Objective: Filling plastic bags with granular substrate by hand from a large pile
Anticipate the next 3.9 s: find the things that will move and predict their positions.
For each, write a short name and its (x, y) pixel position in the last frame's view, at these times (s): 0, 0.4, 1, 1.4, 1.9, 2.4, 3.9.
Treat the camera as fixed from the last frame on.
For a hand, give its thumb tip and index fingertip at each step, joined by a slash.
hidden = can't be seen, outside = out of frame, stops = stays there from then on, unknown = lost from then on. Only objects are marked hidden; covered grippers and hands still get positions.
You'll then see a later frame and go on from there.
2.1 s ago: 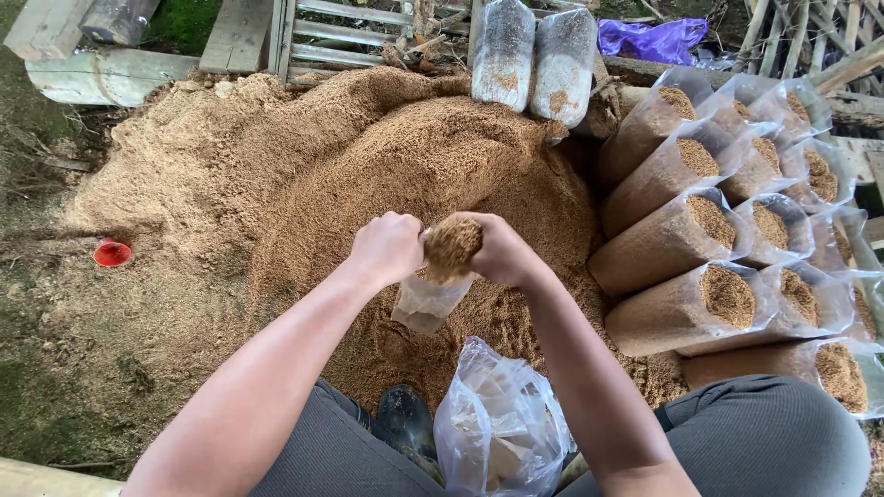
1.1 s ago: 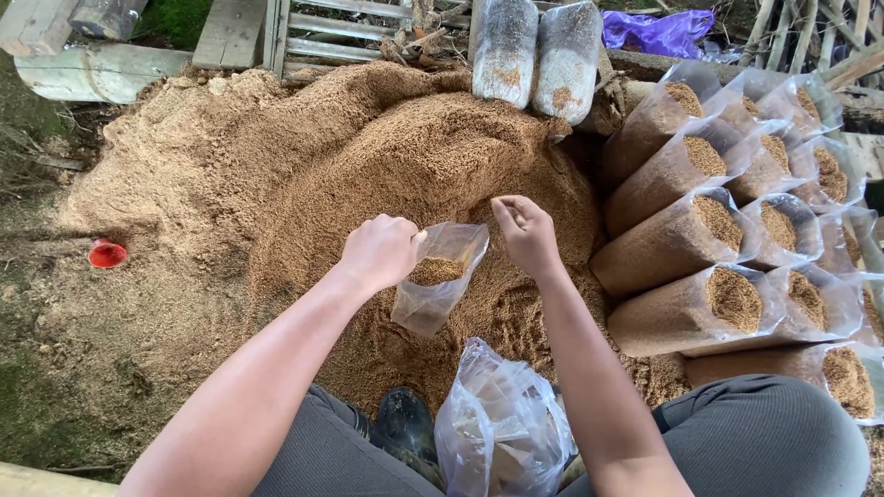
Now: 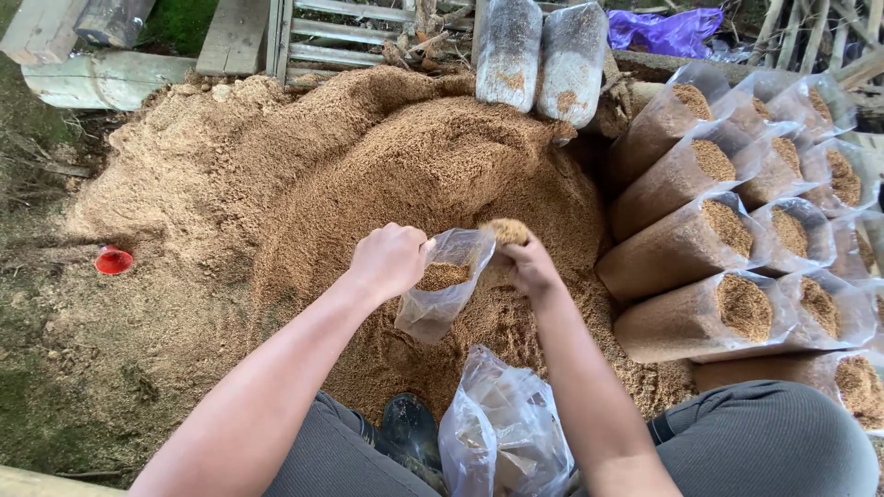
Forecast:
clear plastic bag partly filled with substrate: (443, 286) (438, 308) (442, 320) (457, 308) (451, 291) (435, 298) (449, 291)
left hand: (424, 254)/(423, 266) (434, 263)/(425, 268) (417, 271)/(414, 271) (440, 282)/(432, 271) (418, 276)/(416, 265) (427, 283)/(437, 281) (428, 268)/(425, 247)
right hand: (496, 248)/(501, 225) (466, 277)/(456, 242) (453, 294)/(446, 286) (491, 299)/(482, 255) (505, 344)/(513, 345) (470, 362)/(472, 361) (487, 271)/(494, 261)

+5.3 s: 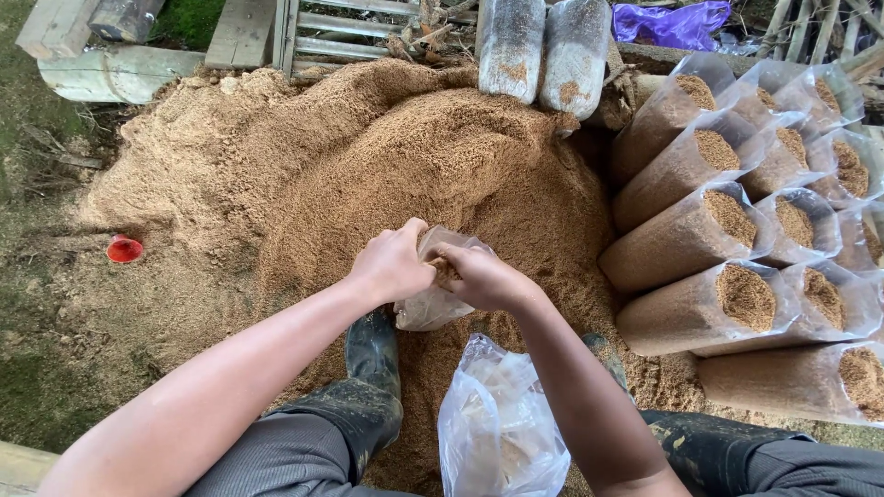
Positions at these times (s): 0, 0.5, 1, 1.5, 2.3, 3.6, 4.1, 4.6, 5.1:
clear plastic bag partly filled with substrate: (435, 287) (447, 281) (465, 268) (467, 264) (471, 263) (466, 276) (471, 268) stops
left hand: (429, 270)/(427, 234) (426, 249)/(424, 256) (428, 241)/(427, 250) (424, 244)/(423, 254) (450, 225)/(446, 235) (451, 236)/(446, 244) (444, 236)/(439, 246) (450, 234)/(446, 243) (451, 233)/(448, 242)
right hand: (439, 282)/(424, 261) (455, 243)/(458, 239) (512, 219)/(506, 219) (490, 266)/(505, 270) (511, 207)/(518, 190) (489, 251)/(475, 248) (530, 185)/(526, 184) (511, 230)/(533, 219) (506, 242)/(510, 227)

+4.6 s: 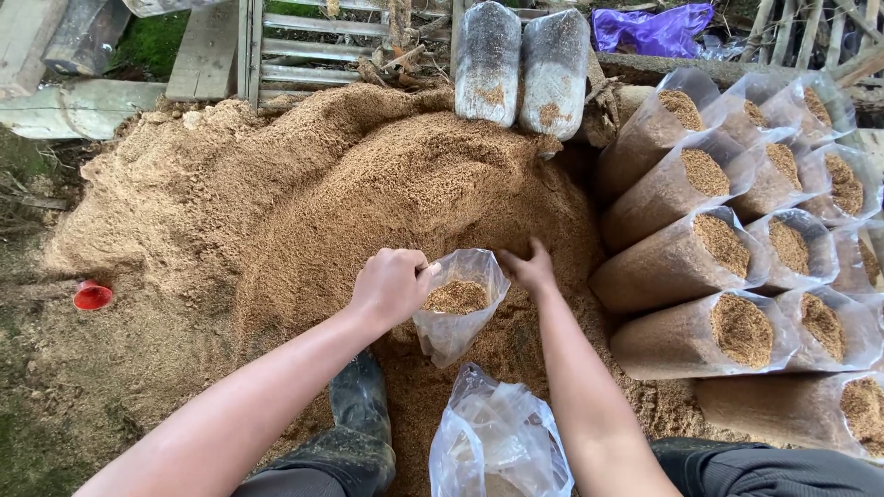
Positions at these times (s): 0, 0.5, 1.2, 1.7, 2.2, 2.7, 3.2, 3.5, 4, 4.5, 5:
clear plastic bag partly filled with substrate: (457, 305) (457, 304) (457, 318) (453, 326) (452, 328) (451, 322) (451, 315) (455, 312) (455, 311) (455, 312) (450, 328)
left hand: (430, 276)/(427, 284) (431, 274)/(429, 283) (434, 273)/(430, 280) (427, 280)/(424, 286) (427, 281)/(427, 286) (425, 280)/(424, 286) (409, 281)/(411, 293) (419, 284)/(416, 293) (419, 280)/(417, 290) (424, 278)/(423, 285) (420, 284)/(421, 286)
right hand: (498, 254)/(520, 240) (493, 267)/(496, 250) (459, 285)/(453, 251) (476, 318)/(444, 301) (456, 318)/(432, 298) (448, 296)/(444, 304) (513, 262)/(534, 251) (473, 293)/(493, 273) (483, 275)/(483, 271) (475, 252)/(484, 223) (452, 312)/(429, 290)

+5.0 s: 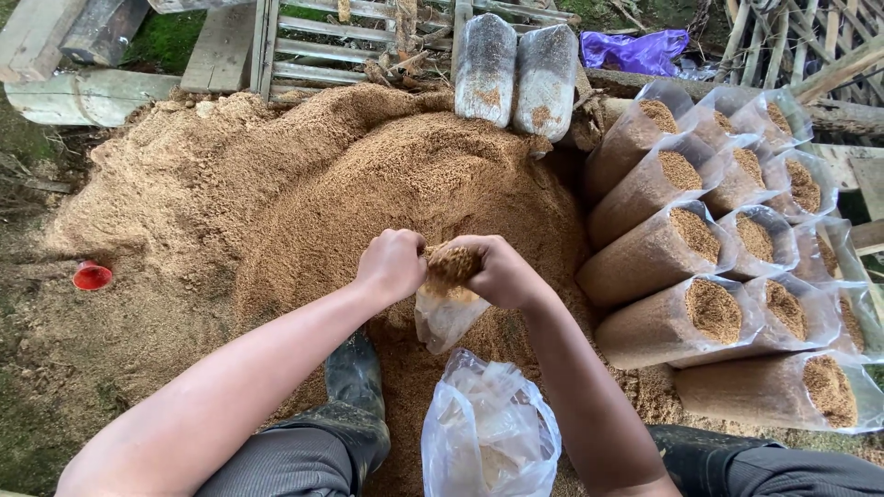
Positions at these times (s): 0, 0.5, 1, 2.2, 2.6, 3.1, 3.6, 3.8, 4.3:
clear plastic bag partly filled with substrate: (449, 306) (449, 305) (454, 299) (458, 287) (456, 289) (449, 303) (450, 300) (449, 301) (453, 292)
right hand: (453, 282)/(433, 260) (465, 301)/(451, 298) (467, 233)/(458, 243) (475, 268)/(473, 266) (488, 222)/(495, 212) (451, 273)/(441, 248) (472, 268)/(460, 262) (460, 281)/(446, 270) (468, 232)/(461, 235)

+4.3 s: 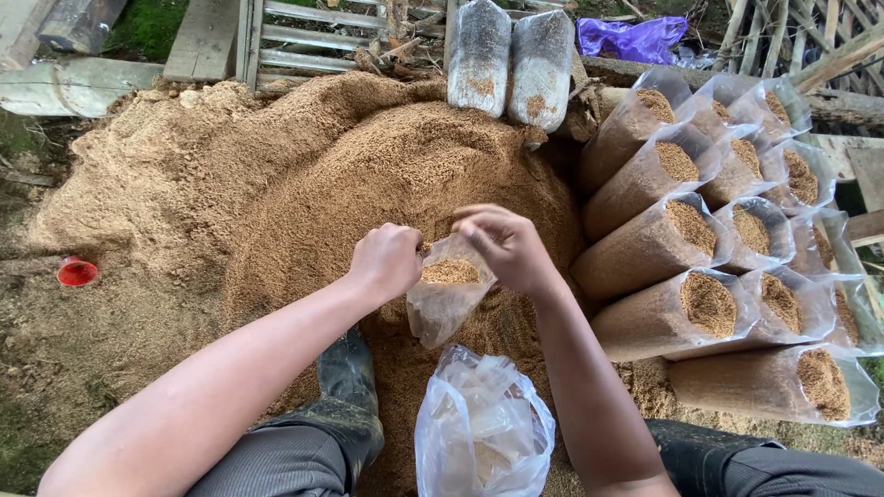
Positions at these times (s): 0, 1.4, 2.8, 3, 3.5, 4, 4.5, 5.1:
right hand: (462, 228)/(455, 231) (467, 234)/(484, 217) (480, 229)/(480, 206) (474, 217)/(477, 189) (438, 276)/(426, 248) (476, 269)/(459, 253) (487, 201)/(485, 209) (473, 292)/(488, 269)

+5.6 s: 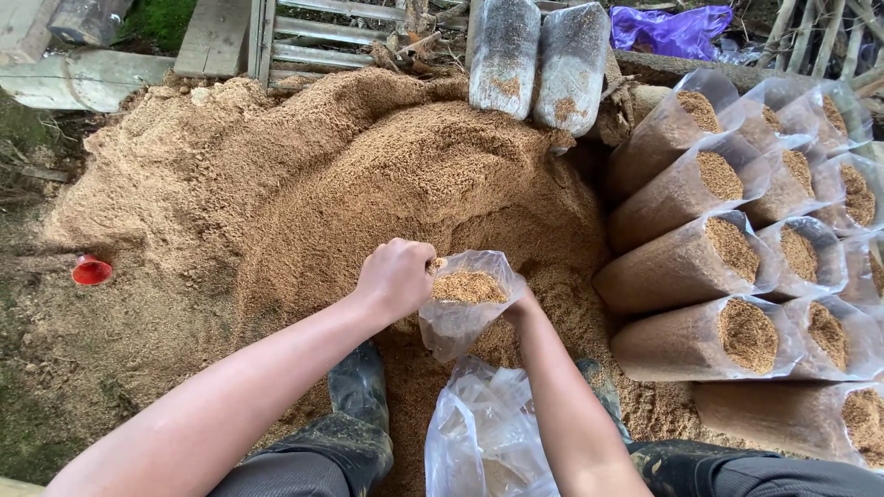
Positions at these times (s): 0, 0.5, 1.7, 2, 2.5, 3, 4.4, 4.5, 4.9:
clear plastic bag partly filled with substrate: (466, 302) (468, 304) (467, 305) (465, 305) (464, 302) (465, 302) (451, 319) (453, 316) (467, 307)
right hand: (482, 270)/(488, 264) (490, 249)/(497, 219) (485, 242)/(483, 243) (519, 237)/(522, 230) (525, 263)/(544, 263) (492, 271)/(491, 270) (464, 310)/(448, 298) (464, 322)/(448, 314) (484, 266)/(480, 259)

